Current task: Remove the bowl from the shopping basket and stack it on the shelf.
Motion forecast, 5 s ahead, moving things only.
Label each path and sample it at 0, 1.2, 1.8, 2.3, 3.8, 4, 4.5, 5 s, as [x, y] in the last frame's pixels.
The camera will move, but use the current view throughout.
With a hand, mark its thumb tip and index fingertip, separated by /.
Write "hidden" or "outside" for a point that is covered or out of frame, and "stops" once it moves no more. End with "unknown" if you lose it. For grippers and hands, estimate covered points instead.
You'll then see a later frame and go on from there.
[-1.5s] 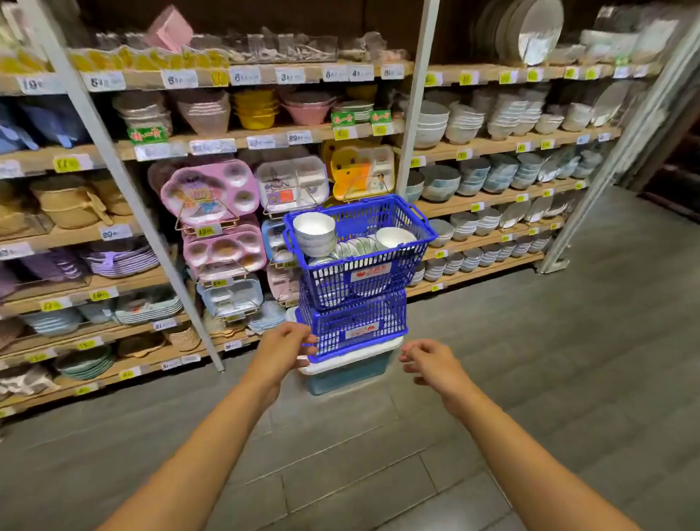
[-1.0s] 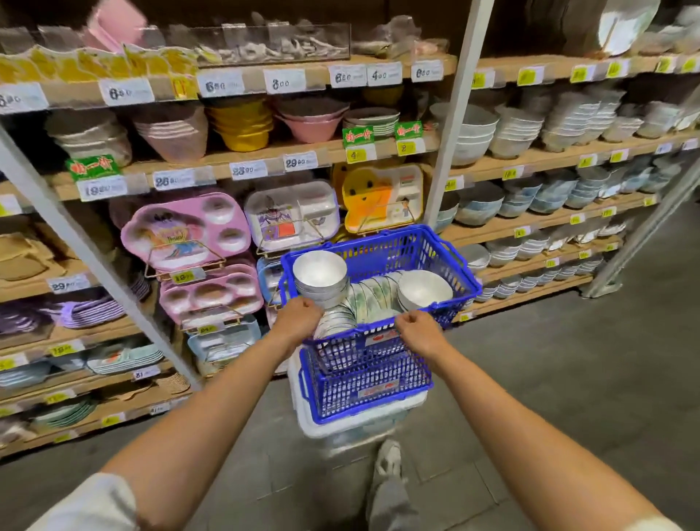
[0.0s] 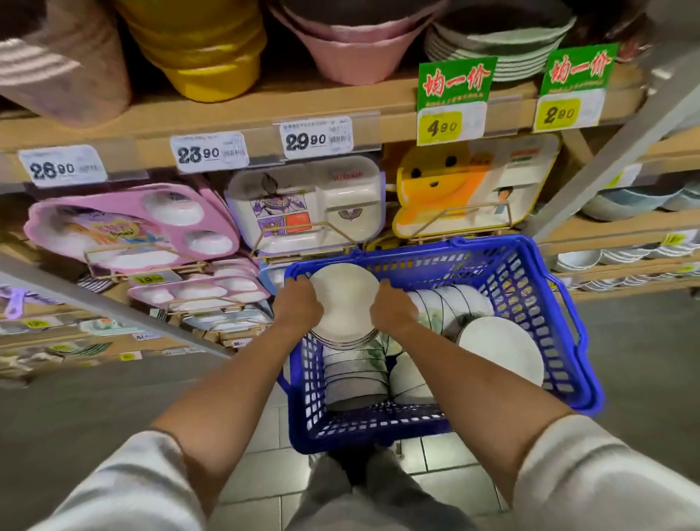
white floral bowl with dark rim: [345, 301] [436, 163] outside outside outside outside outside outside
left hand: [310, 300]/[301, 286] [350, 126]/[389, 84] unknown
right hand: [379, 301]/[386, 284] [564, 134]/[570, 180] outside unknown

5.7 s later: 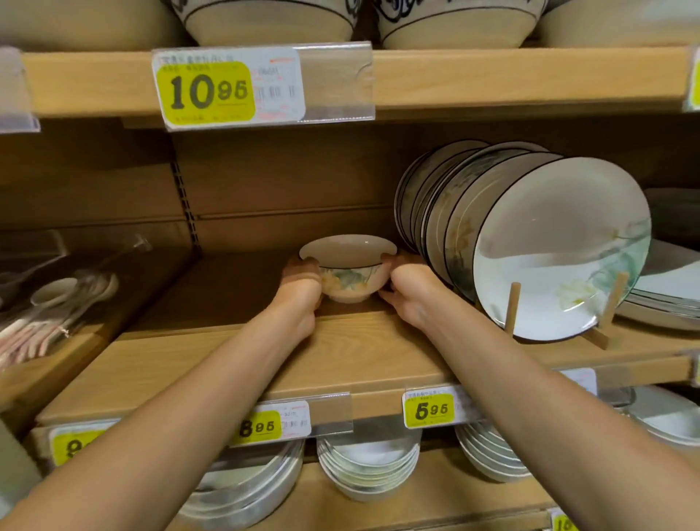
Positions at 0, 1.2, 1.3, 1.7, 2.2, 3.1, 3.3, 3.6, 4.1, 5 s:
white floral bowl with dark rim: [348, 266] [349, 237] stops
left hand: [309, 263]/[309, 257] [327, 233]/[326, 226] [326, 233]/[325, 226] [323, 230]/[326, 231] [244, 294]/[271, 277] unknown
right hand: [384, 262]/[378, 252] [379, 226]/[370, 231] [380, 225]/[370, 231] [383, 223]/[374, 229] [386, 293]/[367, 288] outside outside outside outside outside

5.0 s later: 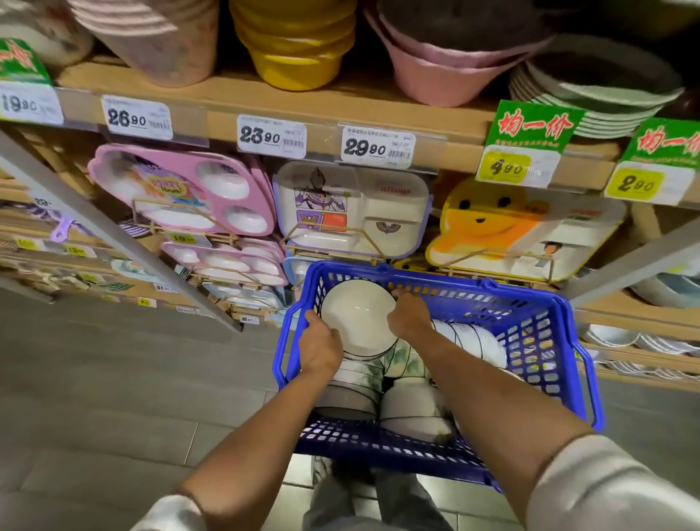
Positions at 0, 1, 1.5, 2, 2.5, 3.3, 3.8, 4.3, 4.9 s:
white floral bowl with dark rim: [359, 317] [494, 261] outside outside outside outside outside outside outside
left hand: [325, 331]/[313, 319] [461, 233]/[477, 206] outside outside outside outside outside outside outside
right hand: [394, 313]/[393, 293] [569, 284]/[556, 219] outside unknown

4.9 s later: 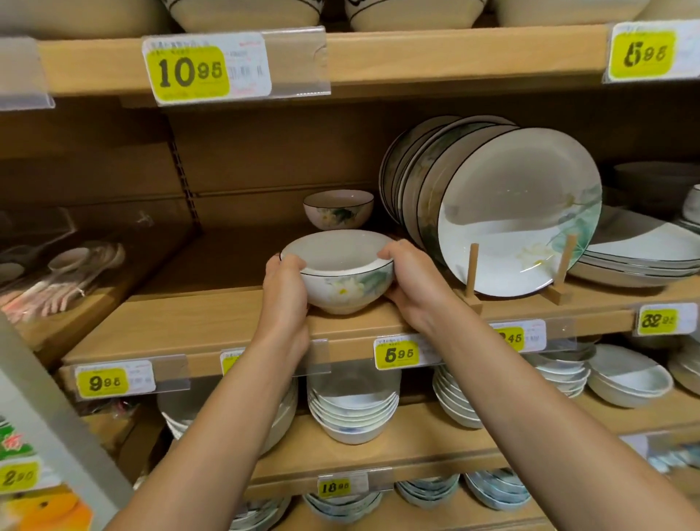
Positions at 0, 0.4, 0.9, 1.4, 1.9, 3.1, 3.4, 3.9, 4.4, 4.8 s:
white floral bowl with dark rim: [339, 269] [338, 276] [333, 240] [328, 174] [332, 179] [337, 195] stops
left hand: [302, 266]/[305, 252] [290, 271]/[302, 259] [277, 218]/[296, 215] [288, 149]/[304, 156] [307, 164]/[307, 170] [305, 185]/[305, 185] [305, 183]/[309, 187] [296, 173]/[303, 185] [239, 216]/[261, 215] outside/[2, 453]
right hand: [378, 256]/[371, 246] [379, 261]/[378, 245] [374, 224]/[373, 226] [355, 162]/[352, 154] [362, 164]/[370, 158] [366, 180]/[367, 182] [367, 173]/[362, 182] [361, 171]/[362, 184] [349, 213]/[337, 208] [195, 365]/[167, 371]

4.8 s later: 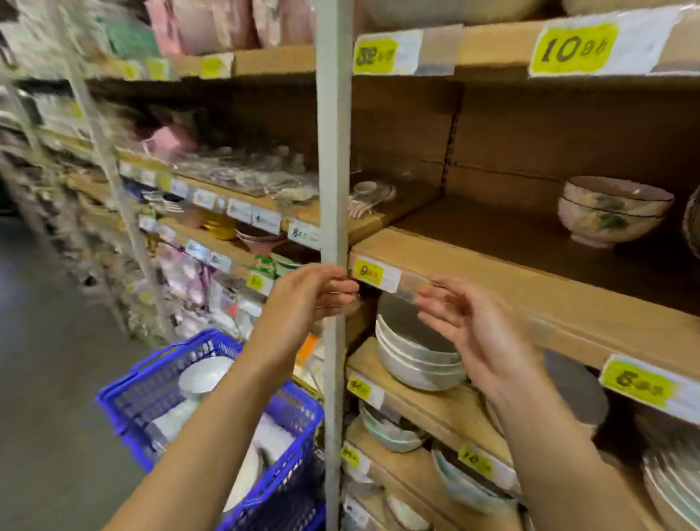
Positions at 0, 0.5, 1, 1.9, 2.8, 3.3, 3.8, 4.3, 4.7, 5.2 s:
white floral bowl with dark rim: [206, 377] [206, 377] [206, 377] [212, 378] [228, 316] [291, 383] [446, 346] [567, 266] [579, 265] [584, 270]
left hand: [328, 271]/[348, 276] [99, 380]/[120, 381] [129, 370]/[138, 372] [199, 370]/[188, 372] [212, 295]/[233, 292] [262, 341]/[293, 337] [369, 281]/[414, 244] [509, 223]/[539, 201] [531, 244]/[561, 230] [535, 233]/[542, 231]
right hand: [447, 285]/[429, 279] [239, 376]/[232, 378] [229, 366]/[225, 369] [215, 393]/[229, 393] [247, 310]/[252, 314] [328, 382]/[346, 352] [544, 373]/[551, 302] [654, 276]/[660, 234] [648, 265]/[652, 240] [654, 260]/[636, 250]

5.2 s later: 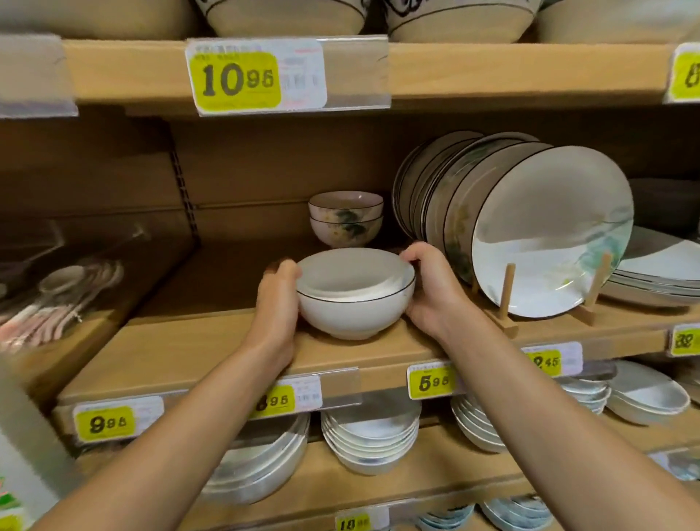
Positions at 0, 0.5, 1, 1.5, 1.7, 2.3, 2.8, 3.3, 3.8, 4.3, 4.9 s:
white floral bowl with dark rim: [354, 291] [350, 289] [346, 288] [352, 287] [352, 286] [343, 220] [343, 178] [344, 177] [343, 186] [345, 192] [345, 193]
left hand: [300, 274]/[306, 266] [320, 293]/[299, 262] [315, 296]/[310, 270] [301, 271]/[303, 265] [322, 289]/[315, 269] [331, 231]/[313, 218] [344, 199]/[323, 163] [348, 194]/[324, 170] [348, 199]/[333, 187] [350, 204]/[331, 192] [352, 206]/[328, 193]
right hand: [396, 264]/[381, 259] [386, 269]/[374, 256] [385, 264]/[378, 253] [397, 264]/[384, 263] [394, 278]/[386, 269] [367, 222]/[377, 203] [340, 180]/[358, 159] [342, 180]/[364, 162] [341, 186]/[359, 177] [342, 190]/[361, 181] [344, 191]/[357, 185]

